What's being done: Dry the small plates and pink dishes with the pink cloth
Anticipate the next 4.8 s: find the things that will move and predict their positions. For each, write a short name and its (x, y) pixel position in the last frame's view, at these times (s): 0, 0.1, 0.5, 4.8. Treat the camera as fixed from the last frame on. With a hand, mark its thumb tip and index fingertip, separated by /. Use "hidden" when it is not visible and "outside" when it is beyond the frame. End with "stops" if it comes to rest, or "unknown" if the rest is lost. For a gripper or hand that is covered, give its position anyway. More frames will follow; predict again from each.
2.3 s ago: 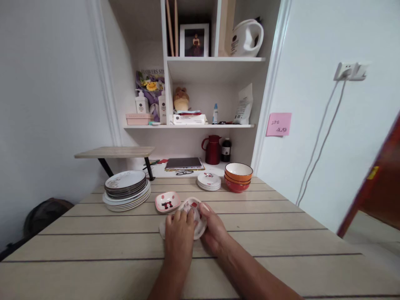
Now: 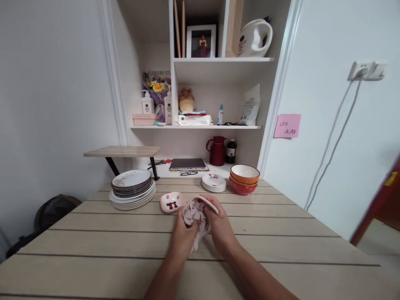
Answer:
square dish with red cartoon print: (205, 208) (205, 209) (196, 213) (199, 210)
pink cloth: (194, 218) (195, 219) (191, 226) (190, 219)
left hand: (194, 219)/(187, 205) (194, 219)/(187, 207) (187, 222)/(182, 214) (195, 222)/(188, 210)
right hand: (202, 207)/(201, 200) (203, 208)/(200, 200) (202, 222)/(190, 206) (203, 212)/(197, 198)

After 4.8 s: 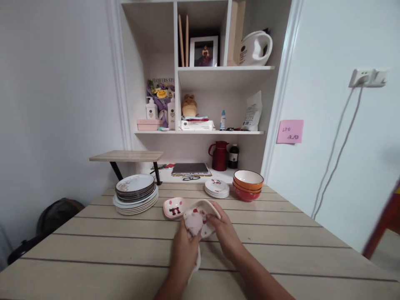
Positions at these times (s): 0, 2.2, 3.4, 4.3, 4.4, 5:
square dish with red cartoon print: (202, 217) (200, 212) (203, 212) (201, 211) (202, 213) (188, 203)
pink cloth: (194, 226) (196, 222) (193, 232) (196, 246) (197, 244) (194, 236)
left hand: (199, 230)/(191, 217) (202, 222)/(189, 210) (183, 209)/(180, 203) (202, 218)/(199, 214) (202, 222)/(197, 216) (185, 209)/(188, 212)
right hand: (207, 220)/(201, 205) (200, 210)/(200, 202) (210, 211)/(205, 199) (209, 213)/(200, 202) (210, 217)/(195, 207) (204, 211)/(210, 187)

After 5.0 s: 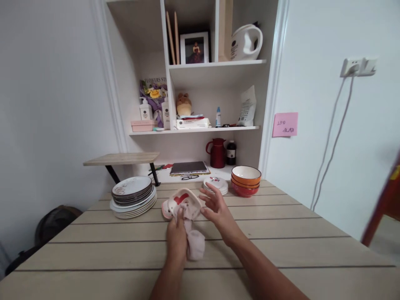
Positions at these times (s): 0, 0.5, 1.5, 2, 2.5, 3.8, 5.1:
square dish with red cartoon print: (186, 202) (197, 204) (201, 213) (194, 215) (198, 207) (195, 215) (198, 212)
pink cloth: (193, 235) (199, 239) (198, 219) (186, 230) (195, 236) (181, 218) (187, 230)
left hand: (183, 208)/(187, 211) (195, 213)/(195, 214) (189, 216)/(186, 208) (177, 207)/(176, 205) (191, 211)/(190, 205) (185, 219)/(184, 217) (186, 214)/(188, 221)
right hand: (202, 209)/(207, 185) (201, 204)/(197, 197) (204, 215)/(197, 206) (202, 218)/(190, 212) (201, 203)/(199, 201) (203, 216)/(196, 212) (199, 208)/(197, 205)

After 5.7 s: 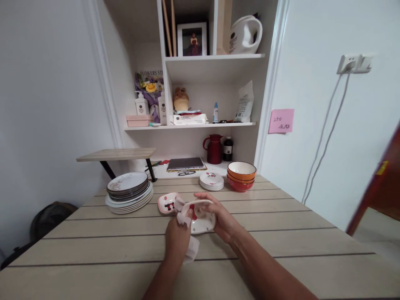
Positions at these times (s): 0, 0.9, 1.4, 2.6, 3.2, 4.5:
square dish with red cartoon print: (201, 217) (199, 211) hidden (196, 205) (199, 204) (186, 217)
pink cloth: (186, 223) (195, 214) (198, 215) (198, 211) (204, 216) (189, 217)
left hand: (191, 211)/(193, 217) (196, 225)/(185, 197) (200, 218)/(202, 213) (195, 213)/(192, 203) (207, 219)/(210, 209) (188, 210)/(190, 204)
right hand: (202, 209)/(197, 196) (203, 197)/(199, 196) unknown

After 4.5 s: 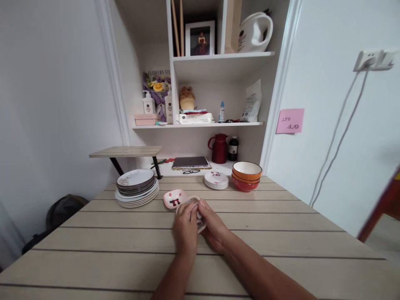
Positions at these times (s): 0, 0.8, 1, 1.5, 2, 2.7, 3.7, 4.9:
square dish with red cartoon print: (191, 213) (209, 215) (208, 216) (204, 207) (202, 206) (197, 208) (197, 210) (205, 209)
pink cloth: (194, 213) (202, 208) (200, 208) (200, 208) (200, 207) (196, 203) (197, 210) (204, 211)
left hand: (193, 207)/(195, 202) (205, 219)/(211, 217) (205, 217)/(211, 215) (199, 211)/(199, 202) (202, 215)/(206, 211) (199, 213)/(205, 210) (194, 209)/(197, 208) (205, 218)/(212, 217)
right hand: (199, 200)/(194, 204) (209, 199)/(204, 201) (207, 200)/(202, 201) (207, 195)/(203, 194) (209, 195)/(204, 193) (203, 198)/(196, 200) (204, 198)/(197, 201) (209, 194)/(206, 197)

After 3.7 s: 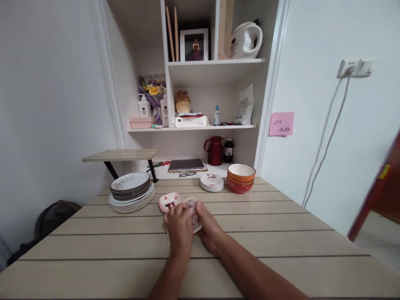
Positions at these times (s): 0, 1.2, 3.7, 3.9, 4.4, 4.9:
square dish with red cartoon print: (191, 214) (199, 212) (200, 227) (194, 218) (190, 208) (197, 208)
pink cloth: (191, 214) (199, 214) (182, 218) (178, 215) (178, 220) (181, 212)
left hand: (188, 213)/(192, 211) (199, 221)/(206, 221) (188, 214)/(184, 206) (190, 212)/(185, 205) (190, 208)/(184, 203) (196, 212)/(189, 205)
right hand: (198, 201)/(192, 205) (203, 197)/(200, 201) (200, 215)/(194, 213) (197, 208)/(199, 186) (194, 205)/(193, 196) (203, 209)/(194, 193)

